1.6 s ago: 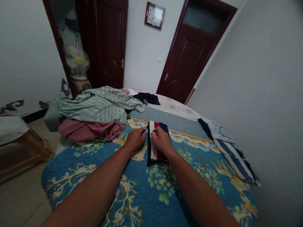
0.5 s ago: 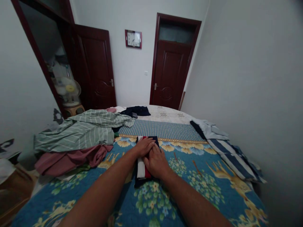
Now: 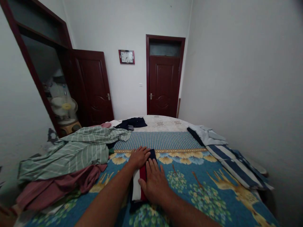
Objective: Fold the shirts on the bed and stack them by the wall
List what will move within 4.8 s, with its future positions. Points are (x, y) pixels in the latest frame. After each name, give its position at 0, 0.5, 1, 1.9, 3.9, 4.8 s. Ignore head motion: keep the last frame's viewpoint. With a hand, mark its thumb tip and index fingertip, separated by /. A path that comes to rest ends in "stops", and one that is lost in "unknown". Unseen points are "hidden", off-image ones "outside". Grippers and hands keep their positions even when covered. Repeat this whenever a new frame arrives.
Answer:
navy shirt with red and white stripes: (144, 175) (144, 176) (145, 171) (149, 174) (147, 186) (148, 187)
left hand: (150, 154)/(151, 149) (147, 156)/(144, 148) (142, 192)/(144, 173) (144, 195)/(139, 174) unknown
right hand: (140, 180)/(146, 162) (146, 196)/(150, 173) (146, 197)/(151, 175) (152, 149)/(153, 147) (148, 163)/(145, 159) (140, 172)/(129, 165)

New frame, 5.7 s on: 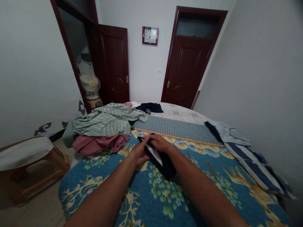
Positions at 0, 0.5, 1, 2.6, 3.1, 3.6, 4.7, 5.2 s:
navy shirt with red and white stripes: (160, 158) (162, 153) (172, 149) (263, 154) (261, 152) (260, 155) (264, 155) (255, 154)
right hand: (151, 141)/(143, 139) (168, 143)/(165, 141) (175, 148)/(171, 143) (262, 153)/(259, 150) (263, 151)/(258, 148) (265, 155)/(257, 150) (227, 144)/(226, 138) (222, 145)/(226, 140)

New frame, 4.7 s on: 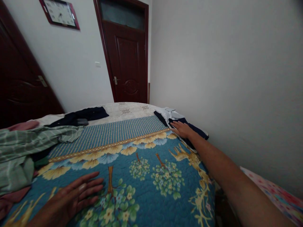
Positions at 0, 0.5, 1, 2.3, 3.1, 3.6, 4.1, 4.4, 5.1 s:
light green striped shirt: (21, 150) (21, 150) (21, 150) (21, 150) (5, 167) (89, 141) (110, 153) (112, 153) (115, 151)
left hand: (86, 185)/(96, 174) (86, 184)/(97, 173) (75, 177)/(78, 171) (23, 185)/(3, 179) unknown
right hand: (171, 129)/(171, 124) (167, 132)/(170, 126) (131, 156)/(139, 145) (127, 162)/(128, 154) (126, 162)/(127, 155) (120, 160)/(118, 154) (120, 163)/(119, 157) (122, 153)/(117, 155) (123, 157)/(122, 156)

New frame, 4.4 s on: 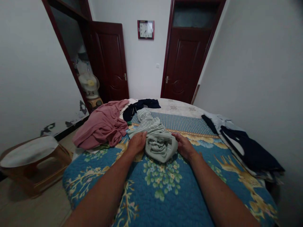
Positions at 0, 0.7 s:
left hand: (147, 134)/(147, 136) (148, 143)/(150, 140)

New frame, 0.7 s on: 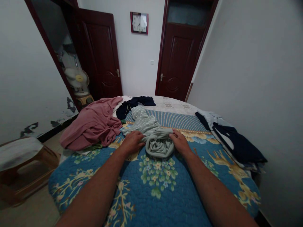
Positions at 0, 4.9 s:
light green striped shirt: (151, 132) (144, 126)
left hand: (144, 142)/(145, 139) (125, 123)/(129, 120)
right hand: (170, 135)/(168, 134) (170, 126)/(168, 119)

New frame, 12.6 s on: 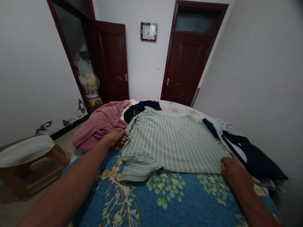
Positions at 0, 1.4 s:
left hand: (129, 131)/(127, 133) (133, 168)/(132, 169)
right hand: (224, 164)/(222, 161) (201, 170)/(199, 171)

